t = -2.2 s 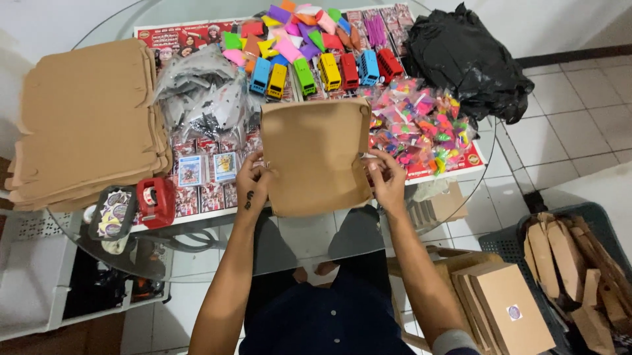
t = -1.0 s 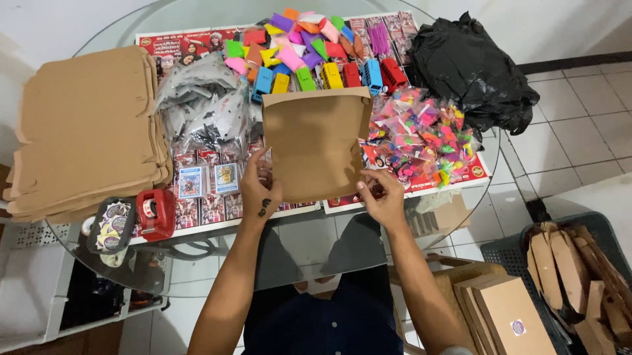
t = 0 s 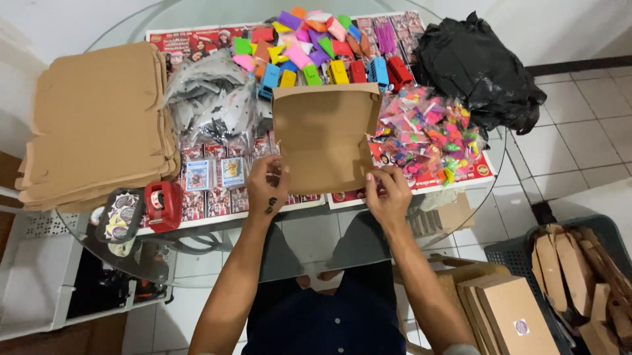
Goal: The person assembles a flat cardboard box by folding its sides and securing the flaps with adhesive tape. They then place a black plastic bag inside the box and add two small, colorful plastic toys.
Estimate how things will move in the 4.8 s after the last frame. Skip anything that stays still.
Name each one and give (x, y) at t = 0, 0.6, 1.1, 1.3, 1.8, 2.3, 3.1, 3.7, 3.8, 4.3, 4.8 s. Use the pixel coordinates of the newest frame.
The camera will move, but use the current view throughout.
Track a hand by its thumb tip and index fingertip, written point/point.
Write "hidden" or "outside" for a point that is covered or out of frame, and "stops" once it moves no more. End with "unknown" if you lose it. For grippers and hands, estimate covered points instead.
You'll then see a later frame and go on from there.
black plastic bag: hidden hidden hidden hidden (478, 67) (477, 72) (491, 16) (348, 181) (342, 195) (342, 239) (383, 179)
black plastic bag: hidden hidden hidden hidden hidden (477, 72) (490, 17) (354, 181) (348, 196) (349, 239) (390, 180)
left hand: (286, 167)/(281, 157) (275, 167)/(273, 159) (279, 163)/(280, 159) (276, 161)/(279, 156) (267, 160)/(274, 157) (269, 159)/(278, 158) (273, 164)/(276, 160) (342, 171)/(324, 159) (325, 180)/(313, 159) (321, 200)/(315, 227) (296, 200)/(285, 165)
right hand: (370, 172)/(369, 174) (381, 173)/(379, 176) (398, 145)/(416, 122) (419, 127)/(432, 111) (470, 81)/(488, 65) (478, 86)/(484, 84) (545, 31)/(543, 28) (355, 231)/(357, 227) (368, 220)/(368, 208) (364, 187)/(364, 172) (429, 141)/(426, 144)

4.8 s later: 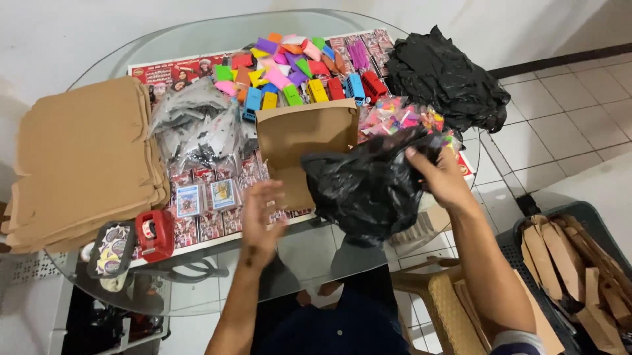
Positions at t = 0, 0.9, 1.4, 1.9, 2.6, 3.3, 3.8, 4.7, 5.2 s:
black plastic bag: (367, 187) (369, 223) (271, 244) (288, 254) (298, 241) (302, 240) (303, 245) (349, 224) (347, 210)
black plastic bag: (373, 187) (392, 222) (404, 144) (507, 95) (465, 78) (450, 81) stops
left hand: (286, 215)/(272, 182) (342, 219)/(346, 216) (229, 213)/(227, 206) (253, 231)/(252, 221) (247, 244)/(253, 228) (254, 227)/(253, 225) (257, 231)/(257, 227) (309, 238)/(296, 201) (286, 213)/(280, 195)
right hand: (405, 147)/(403, 151) (365, 202)/(362, 160) (456, 120)/(458, 107) (561, 45)/(550, 35) (428, 62)/(425, 55) (411, 64)/(424, 49) (321, 186)/(354, 191) (387, 194)/(393, 194) (408, 203)/(399, 204)

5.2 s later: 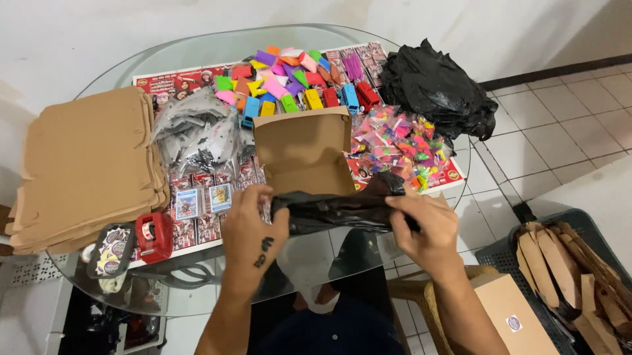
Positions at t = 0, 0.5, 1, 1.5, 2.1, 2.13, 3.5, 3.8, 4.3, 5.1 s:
black plastic bag: (338, 210) (350, 136) (350, 191) (364, 189) (377, 187) (382, 187) (430, 170) stops
left hand: (280, 214)/(275, 196) (296, 203)/(313, 170) (304, 217)/(310, 164) (307, 198)/(308, 174) (336, 202)/(319, 167) (329, 195)/(315, 163) (276, 80)/(277, 77) (298, 91)/(284, 89) (289, 86)/(280, 80) (251, 89)/(251, 86)
right hand: (396, 203)/(386, 203) (392, 228)/(391, 218) (395, 196)/(380, 178) (374, 202)/(371, 182) (396, 184)/(392, 169) (404, 181)/(398, 168) (467, 148)/(466, 142) (458, 153)/(456, 145) (458, 155)/(454, 151) (456, 158)/(451, 154)

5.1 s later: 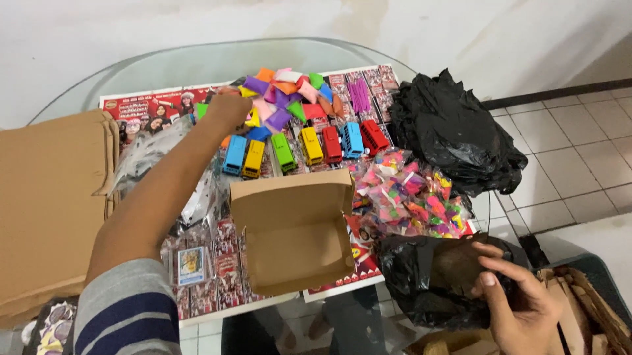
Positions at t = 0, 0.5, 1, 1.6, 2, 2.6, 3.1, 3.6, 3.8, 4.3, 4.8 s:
black plastic bag: (446, 280) (411, 288) (357, 328) outside outside outside outside outside (354, 353) (314, 342) outside
yellow clay packet: hidden (309, 140) outside outside outside outside outside outside (382, 350) outside outside
pink clay packet: hidden (283, 140) outside outside outside outside outside outside outside outside outside
left hand: (238, 118)/(239, 115) (318, 159)/(296, 136) outside/(365, 315) outside outside outside outside outside outside outside outside
right hand: (488, 272)/(481, 262) (435, 299)/(426, 268) (353, 352)/(349, 350) outside outside outside (379, 350)/outside (393, 325)/(370, 354) (405, 319)/(377, 324) (363, 326)/(334, 331) outside

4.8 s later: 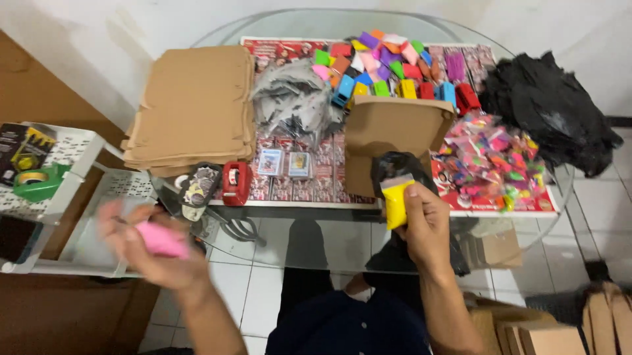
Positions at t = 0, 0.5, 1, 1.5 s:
black plastic bag: (403, 187) (429, 207) (443, 220) (442, 221)
yellow clay packet: (397, 201) (424, 196) (458, 190) (460, 192)
pink clay packet: (163, 240) (389, 203) (423, 187) (429, 189)
left hand: (131, 226)/(122, 211) (389, 210)/(404, 171) (416, 187)/(402, 178) (437, 198)/(440, 193)
right hand: (411, 187)/(387, 197) (428, 196)/(418, 184) (462, 193)/(452, 184) (451, 194)/(441, 186)

